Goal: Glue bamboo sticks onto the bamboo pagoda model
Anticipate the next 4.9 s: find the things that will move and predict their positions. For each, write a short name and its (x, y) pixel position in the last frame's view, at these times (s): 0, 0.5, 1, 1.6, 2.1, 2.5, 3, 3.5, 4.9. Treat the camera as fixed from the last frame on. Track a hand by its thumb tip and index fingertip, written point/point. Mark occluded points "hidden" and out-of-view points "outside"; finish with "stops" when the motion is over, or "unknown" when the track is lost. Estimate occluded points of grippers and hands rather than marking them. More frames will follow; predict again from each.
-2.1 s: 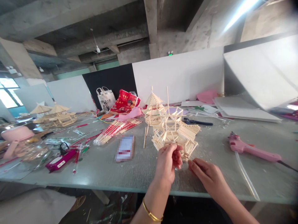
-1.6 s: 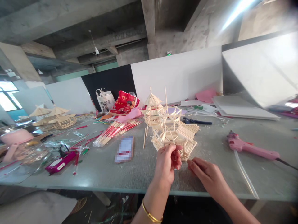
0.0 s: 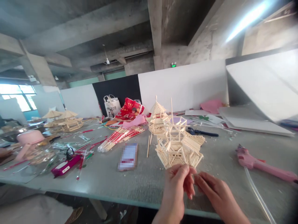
short bamboo stick: (188, 168) (187, 167) (201, 172) (203, 145) (191, 139) (190, 139) (190, 139) (190, 139) (217, 181)
left hand: (187, 165)/(195, 173) (191, 173)/(197, 183) (206, 181)/(210, 197) (196, 178)/(200, 189) (194, 180)/(198, 190) (194, 180)/(198, 189) (194, 181)/(198, 191) (195, 182)/(198, 192) (216, 177)/(216, 188)
right hand: (194, 178)/(198, 190) (195, 175)/(201, 188) (210, 180)/(207, 191) (207, 148)/(212, 152) (200, 145)/(204, 148) (199, 144)/(203, 146) (198, 144)/(202, 146) (198, 144)/(202, 146) (220, 182)/(225, 188)

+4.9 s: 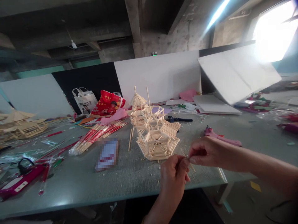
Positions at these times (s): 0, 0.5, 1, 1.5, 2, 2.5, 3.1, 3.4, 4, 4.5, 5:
short bamboo stick: (189, 161) (188, 160) (169, 126) (167, 127) (167, 127) (167, 127) (167, 127) (167, 127) (193, 175) (158, 161) (144, 162)
left hand: (188, 157)/(188, 166) (187, 157)/(191, 165) (171, 162)/(174, 167) (171, 163)/(174, 168) (171, 163)/(175, 169) (172, 164)/(175, 169) (171, 164)/(175, 168) (171, 164)/(175, 168) (187, 180)/(183, 171) (152, 158)/(154, 162) (136, 161)/(139, 164)
right hand: (191, 161)/(195, 165) (194, 160)/(198, 164) (177, 129)/(179, 131) (175, 129)/(178, 131) (175, 130)/(178, 131) (175, 131)/(177, 132) (175, 131)/(177, 132) (176, 131)/(178, 132) (207, 174)/(208, 181) (189, 113)/(195, 115) (173, 123)/(175, 122)

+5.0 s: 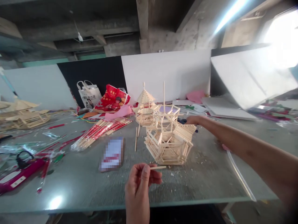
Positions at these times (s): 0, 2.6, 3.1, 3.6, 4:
short bamboo stick: (156, 168) (147, 178) (147, 178) (144, 181) (132, 179)
dark blue cutting pliers: (187, 123) hidden hidden (170, 187) (158, 178)
left hand: (148, 167)/(150, 169) (141, 186)/(136, 190) (140, 187)/(136, 191) (140, 194)/(134, 200) (128, 192)/(123, 200)

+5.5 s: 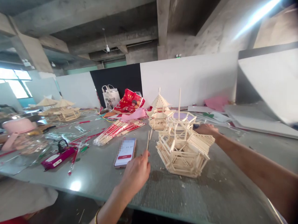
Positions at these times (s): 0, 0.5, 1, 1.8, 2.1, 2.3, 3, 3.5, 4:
short bamboo stick: hidden hidden hidden (147, 189) (150, 184) (149, 185) (151, 177) (145, 166) (160, 177)
long bamboo stick: (148, 141) (148, 141) (147, 152) (144, 155) (151, 150) (151, 153) (152, 151) (156, 159) (156, 158)
left hand: (146, 163)/(151, 156) (149, 143)/(146, 140) (149, 146)/(147, 143) (147, 166)/(147, 174) (152, 165)/(152, 168) (152, 167)/(151, 168) (155, 165)/(154, 164) (151, 163)/(145, 157) (164, 174)/(160, 174)

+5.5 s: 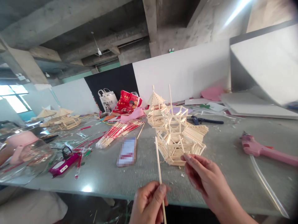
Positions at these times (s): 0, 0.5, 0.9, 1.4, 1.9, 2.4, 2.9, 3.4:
long bamboo stick: (160, 179) (152, 182) (152, 183) (154, 185) (156, 187) (153, 153) stops
left hand: (167, 183)/(170, 194) (159, 184)/(164, 196) (160, 185)/(164, 195) (160, 186)/(165, 198) (162, 188)/(165, 203) (152, 165)/(150, 162) (175, 154)/(178, 158) (178, 146)/(181, 155)
right hand: (185, 155)/(185, 164) (183, 149)/(180, 154) (182, 150)/(179, 154) (182, 149)/(179, 153) (181, 150)/(178, 152) (181, 149)/(177, 152) (183, 149)/(179, 153) (183, 149)/(180, 152)

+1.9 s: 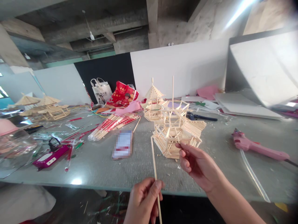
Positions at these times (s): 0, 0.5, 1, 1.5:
long bamboo stick: (156, 179) (152, 146) stops
left hand: (160, 180)/(163, 194) (150, 158)/(147, 155) (174, 147)/(177, 151) (178, 140)/(180, 149)

